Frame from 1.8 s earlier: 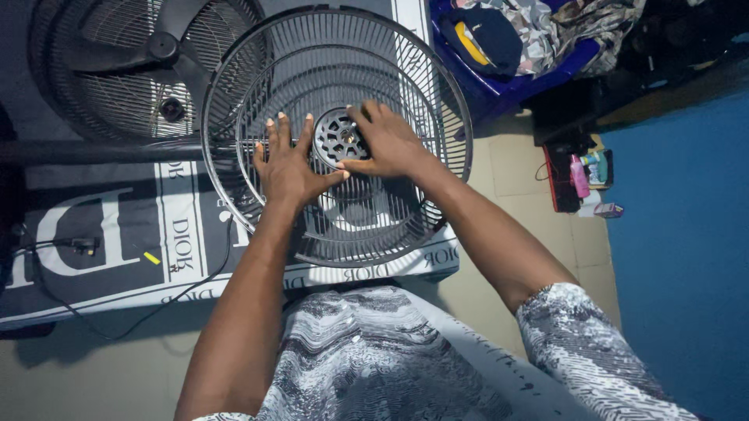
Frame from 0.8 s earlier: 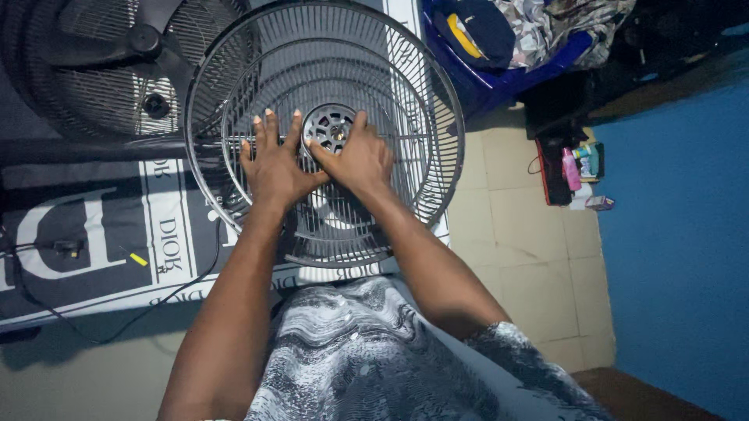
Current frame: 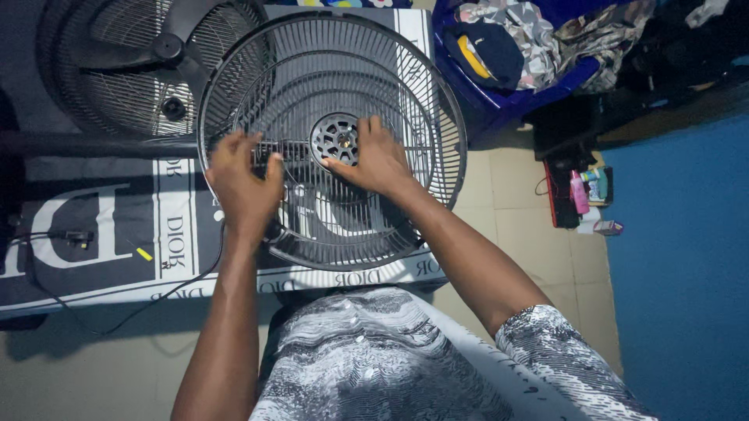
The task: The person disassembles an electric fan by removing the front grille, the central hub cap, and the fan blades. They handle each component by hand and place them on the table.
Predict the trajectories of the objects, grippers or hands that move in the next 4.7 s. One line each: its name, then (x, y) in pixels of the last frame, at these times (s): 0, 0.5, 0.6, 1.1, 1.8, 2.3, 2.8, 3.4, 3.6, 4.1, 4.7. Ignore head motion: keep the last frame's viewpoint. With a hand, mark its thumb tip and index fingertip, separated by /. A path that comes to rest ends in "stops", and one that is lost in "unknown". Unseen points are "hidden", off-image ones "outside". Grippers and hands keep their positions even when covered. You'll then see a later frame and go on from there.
black rear fan grille with open centre: (332, 139) (339, 141) (340, 141) (345, 138) (345, 139) (356, 139) (359, 136) (356, 139) (360, 141) stops
round perforated hub lock nut: (338, 140) (342, 141) (342, 140) (349, 138) (353, 137) (362, 137) (363, 134) (362, 139) stops
left hand: (278, 158)/(259, 136) (228, 124)/(205, 119) (224, 121)/(210, 130) (232, 125)/(221, 134) (232, 126)/(220, 131) (240, 128)/(231, 138) (247, 124)/(236, 133) (245, 129)/(235, 136) stops
right hand: (327, 164)/(362, 126) (330, 164)/(363, 117) (327, 163)/(361, 115) (333, 159)/(368, 120) (331, 148)/(384, 118) (349, 164)/(381, 117) (350, 154)/(385, 119) (343, 155)/(391, 125) (360, 174)/(380, 120) (356, 172)/(383, 123) (345, 154)/(400, 130)

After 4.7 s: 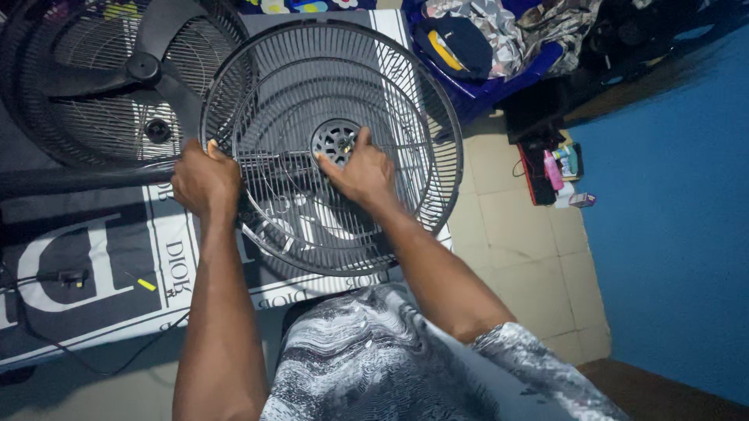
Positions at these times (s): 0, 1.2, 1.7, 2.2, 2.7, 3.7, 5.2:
round perforated hub lock nut: (338, 144) (336, 141) (333, 144) (335, 144) (336, 144) (335, 148) (344, 171)
left hand: (214, 147)/(203, 156) (215, 146)/(203, 155) (211, 149)/(202, 160) (212, 151)/(204, 159) (214, 150)/(203, 159) (210, 151)/(199, 157) (198, 176)/(190, 181)
right hand: (318, 157)/(371, 127) (327, 165)/(354, 115) (313, 156)/(361, 124) (322, 169)/(362, 118) (326, 171)/(356, 125) (317, 164)/(357, 129) (359, 181)/(366, 150)

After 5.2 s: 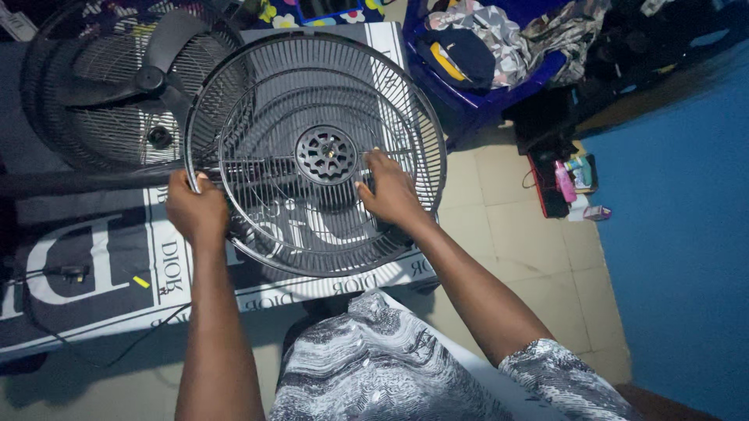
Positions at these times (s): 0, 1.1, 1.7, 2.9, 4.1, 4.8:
black rear fan grille with open centre: (317, 154) (338, 176) stops
left hand: (203, 177)/(196, 182) (193, 223)/(167, 218) (129, 164)/(125, 179) (154, 147)/(134, 156) (183, 200)/(113, 194) (195, 205)/(136, 181)
right hand: (361, 185)/(368, 155) (324, 196)/(338, 156) (279, 212)/(295, 168) (310, 216)/(307, 179) (294, 212)/(305, 176) (293, 205)/(307, 168)

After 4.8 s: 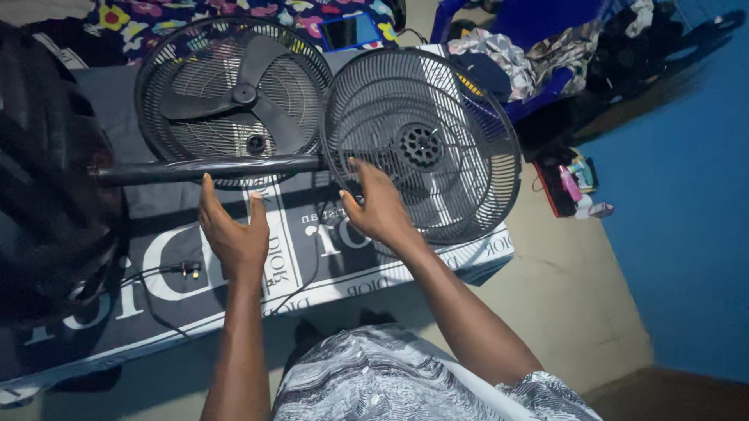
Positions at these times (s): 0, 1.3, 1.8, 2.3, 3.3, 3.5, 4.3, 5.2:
round perforated hub lock nut: (419, 145) (419, 145) (413, 151) (409, 141) (400, 139) (400, 139) (407, 150) (407, 150)
left hand: (256, 197)/(205, 175) (392, 182)/(385, 150) (384, 171)/(379, 133) (384, 175)/(379, 141) (382, 180)/(378, 141) (384, 176)/(376, 134) (282, 180)/(253, 139) (271, 190)/(244, 151)
right hand: (345, 193)/(356, 158) (418, 139)/(421, 131) (400, 165)/(399, 151) (386, 173)/(392, 151) (388, 165)/(393, 141) (388, 167)/(394, 143) (385, 150)/(395, 122) (306, 129)/(316, 104)

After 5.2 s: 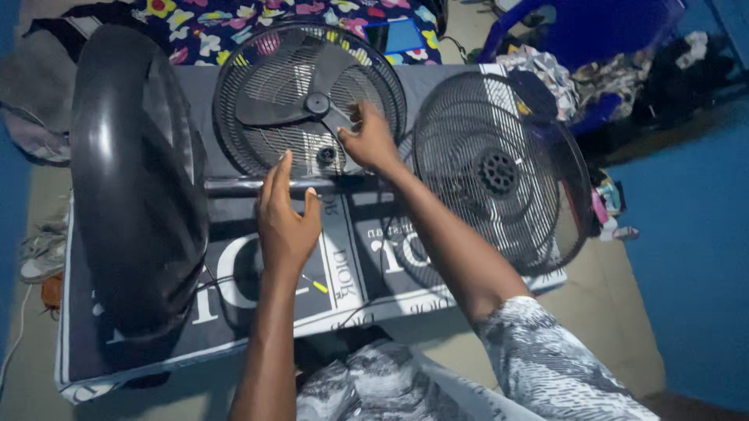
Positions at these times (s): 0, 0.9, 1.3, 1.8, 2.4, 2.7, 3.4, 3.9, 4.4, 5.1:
round perforated hub lock nut: (497, 172) (497, 172) (497, 172) (497, 172) (497, 172) (497, 172) (497, 172) (497, 172) (433, 175) (411, 160)
grey three-blade fan propeller: (317, 104) (302, 104) (312, 94) (286, 63) (403, 88) (452, 87) (472, 115) (442, 137) (428, 138) (428, 138)
left hand: (310, 193)/(286, 152) (309, 189)/(288, 150) (309, 176)/(290, 135) (281, 151)/(260, 109) (351, 158)/(337, 120) (379, 166)/(359, 133) (388, 173)/(375, 144) (384, 179)/(371, 152) (386, 197)/(365, 162) (385, 200)/(367, 159)
right hand: (340, 131)/(352, 107) (328, 164)/(354, 136) (330, 154)/(360, 128) (310, 142)/(348, 121) (394, 168)/(437, 144) (440, 166)/(483, 137) (461, 172)/(500, 154) (442, 194)/(474, 179) (411, 193)/(422, 168) (398, 196)/(413, 167)

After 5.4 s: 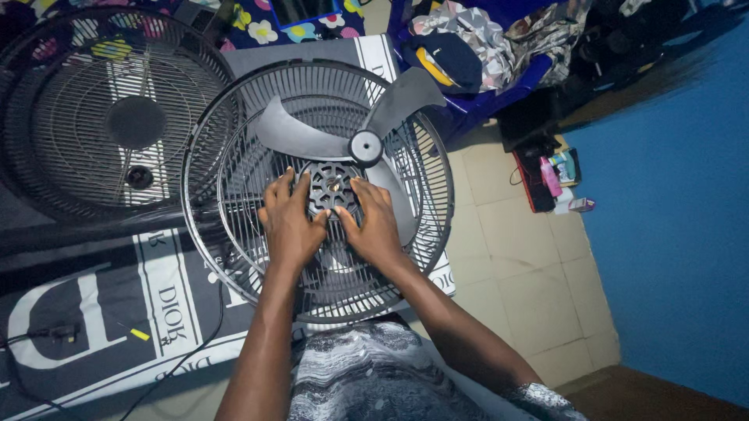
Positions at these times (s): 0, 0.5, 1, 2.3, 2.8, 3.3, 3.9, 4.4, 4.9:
grey three-blade fan propeller: (365, 146) (365, 146) (365, 146) (365, 146) (365, 146) (365, 146) (365, 146) (351, 147) (363, 131)
left hand: (326, 216)/(305, 175) (324, 216)/(305, 172) (328, 217)/(307, 176) (324, 204)/(281, 174) (325, 205)/(282, 176) (325, 205)/(282, 176) (325, 206)/(284, 170) (316, 206)/(285, 168) (297, 215)/(282, 187)
right hand: (340, 210)/(354, 181) (336, 211)/(354, 181) (340, 208)/(353, 180) (339, 188)/(341, 180) (339, 188)/(340, 180) (338, 187)/(340, 179) (354, 187)/(356, 165) (355, 187)/(380, 157) (361, 170)/(388, 144)

